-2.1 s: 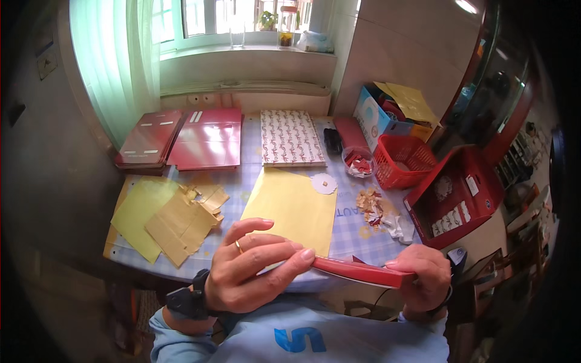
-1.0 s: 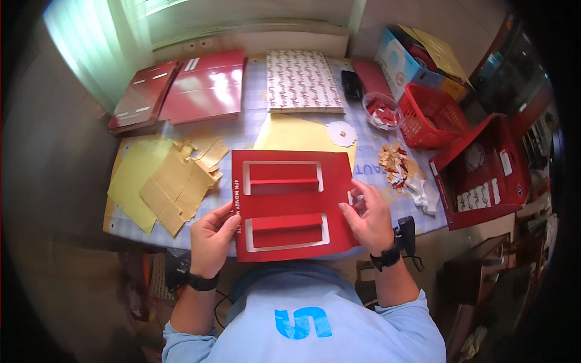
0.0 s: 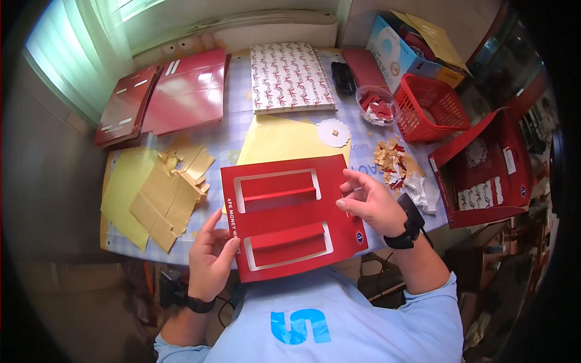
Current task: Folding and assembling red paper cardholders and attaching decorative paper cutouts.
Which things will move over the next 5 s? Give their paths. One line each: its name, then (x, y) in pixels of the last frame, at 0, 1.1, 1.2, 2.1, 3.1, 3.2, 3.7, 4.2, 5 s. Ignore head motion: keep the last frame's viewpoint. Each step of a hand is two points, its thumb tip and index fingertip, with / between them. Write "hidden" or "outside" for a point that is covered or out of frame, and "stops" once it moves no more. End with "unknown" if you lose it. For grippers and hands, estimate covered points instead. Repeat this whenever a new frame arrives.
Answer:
red windowed money wallet box: (290, 216) (290, 224) (290, 224) (287, 231) (292, 243) (292, 244) (288, 245) (290, 245) (294, 244)
left hand: (235, 243)/(223, 215) (282, 251)/(278, 209) (282, 251)/(279, 210) (269, 243)/(265, 223) (270, 250)/(260, 249) (269, 250)/(261, 249) (266, 249)/(270, 240) (280, 276)/(280, 242) (286, 274)/(284, 238)
right hand: (340, 202)/(344, 172) (319, 203)/(308, 189) (319, 203)/(309, 189) (298, 225)/(302, 217) (306, 235)/(309, 235) (310, 234)/(311, 235) (307, 234)/(297, 226) (321, 260)/(300, 230) (347, 238)/(342, 218)

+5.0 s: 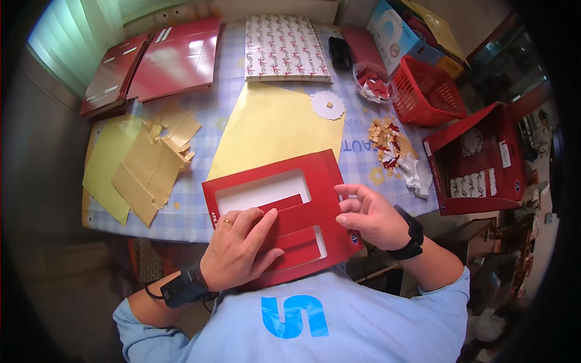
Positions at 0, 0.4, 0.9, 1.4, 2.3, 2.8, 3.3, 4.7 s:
red windowed money wallet box: (283, 220) (277, 220) (277, 220) (276, 220) (281, 195) (282, 192) stops
left hand: (274, 252)/(273, 213) (272, 251)/(271, 211) (272, 248)/(273, 212) (268, 241)/(275, 210) (253, 209)/(262, 183) (254, 202)/(265, 172) (256, 217)/(256, 170) (250, 211)/(263, 170)
right hand: (340, 215)/(334, 195) (322, 221)/(308, 207) (320, 222)/(308, 205) (325, 220)/(326, 176) (301, 199)/(284, 172) (299, 199)/(282, 168) (280, 225)/(278, 170) (273, 204)/(264, 171)

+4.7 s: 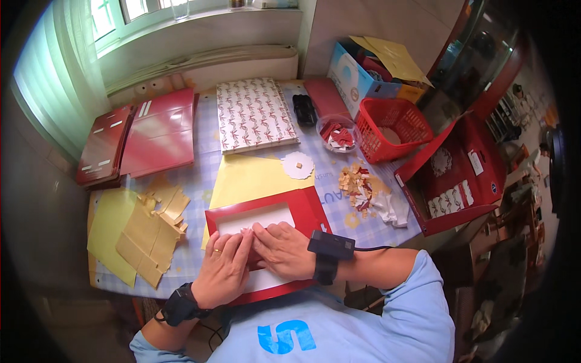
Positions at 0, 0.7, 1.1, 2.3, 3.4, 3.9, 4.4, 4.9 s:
red windowed money wallet box: (265, 247) (265, 243) (266, 246) (243, 242) (233, 246) (236, 247) (237, 247) (261, 262)
left hand: (243, 268)/(248, 233) (256, 278)/(244, 237) (252, 277)/(241, 236) (231, 261)/(238, 240) (224, 258)/(232, 236) (237, 261)/(236, 227) (240, 258)/(234, 224) (124, 173)/(126, 151)
right hand: (262, 260)/(250, 233) (260, 270)/(249, 231) (260, 268)/(249, 228) (276, 252)/(269, 226) (257, 247)/(235, 230) (259, 256)/(245, 221) (258, 260)/(246, 221) (264, 224)/(257, 202)

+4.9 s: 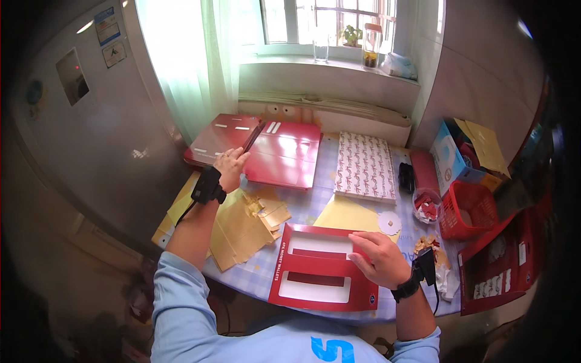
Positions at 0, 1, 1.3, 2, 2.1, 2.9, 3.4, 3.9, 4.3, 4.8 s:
red folding paper cardholder: (284, 154) (358, 223) (353, 244) (357, 210) (354, 212) (371, 229) (361, 223) (362, 206) (310, 192) (247, 175)
left hand: (237, 171)/(247, 155) (323, 278)/(339, 244) (349, 263)/(379, 195) (354, 217)/(360, 212) (363, 230)/(370, 222) (369, 227)/(364, 229) (369, 189)/(367, 205) (363, 214)/(366, 210) (300, 208)/(287, 169) (240, 186)/(243, 170)
right hand: (351, 258)/(353, 239) (403, 225)/(393, 219) (393, 254)/(382, 254) (413, 239)/(429, 221) (400, 236)/(405, 217) (414, 204)/(395, 203) (396, 208)/(388, 211) (386, 224)/(377, 226) (370, 212)/(366, 222) (306, 187)/(312, 168)

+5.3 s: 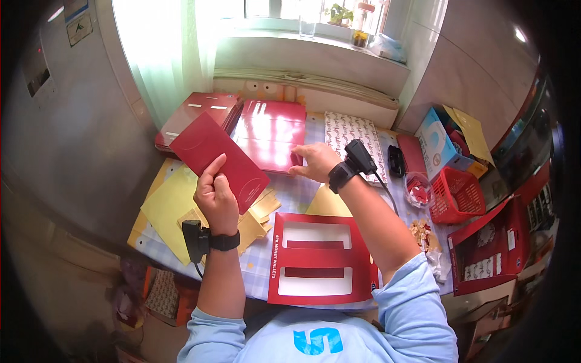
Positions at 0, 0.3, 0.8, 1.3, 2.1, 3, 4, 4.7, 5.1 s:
red folding paper cardholder: (219, 162) (221, 162) (216, 162) (332, 244) (360, 182) (366, 190) (336, 255) (343, 269) (351, 192)
red folding paper cardholder: (271, 136) (271, 132) (307, 102) (387, 154) (330, 236) (328, 239) (382, 203) (379, 208) (366, 241)
left hand: (218, 175)/(222, 156) (219, 175)/(223, 156) (215, 174)/(216, 156) (299, 240)/(322, 204) (307, 222)/(328, 207) (282, 230)/(318, 207) (333, 215)/(340, 203) (345, 237)/(343, 216) (312, 216)/(335, 208)
right hand: (290, 172)/(296, 158) (292, 163)/(295, 156) (337, 112)/(338, 115) (462, 141)/(453, 140) (364, 268)/(356, 247) (361, 275)/(360, 252) (399, 238)/(392, 223) (390, 233)/(393, 217) (389, 249)/(392, 231)

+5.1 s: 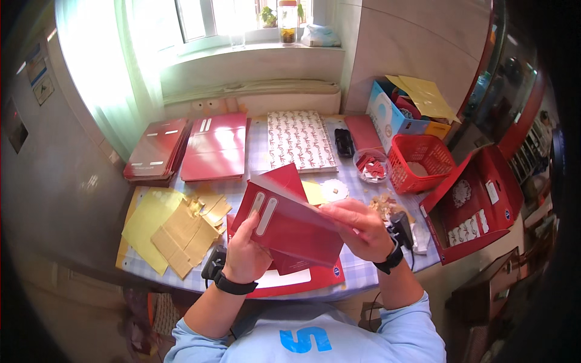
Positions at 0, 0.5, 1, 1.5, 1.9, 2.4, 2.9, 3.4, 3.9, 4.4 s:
red folding paper cardholder: (283, 181) (287, 192) (273, 187) (258, 188) (299, 220) (281, 210) (275, 236) (277, 233) (279, 236) (285, 241)
red folding paper cardholder: (298, 225) (285, 236) (281, 236) (286, 238) (312, 262) (308, 241) (280, 234) (279, 233) (288, 238) (289, 244)
left hand: (250, 211)/(272, 200) (244, 216)/(275, 208) (274, 237)/(275, 220) (256, 245)/(262, 219) (288, 256)/(293, 249) (296, 248)/(291, 218) (267, 236)/(235, 202) (260, 239)/(263, 225) (267, 240)/(271, 227) (269, 232)/(274, 228)
right hand: (334, 230)/(325, 211) (330, 254)/(308, 240) (322, 242)/(321, 226) (321, 245)/(325, 240) (326, 247)/(328, 238) (315, 204)/(323, 189) (309, 227)/(310, 215) (304, 237)/(307, 225) (308, 223)/(310, 205) (306, 214)/(305, 217)

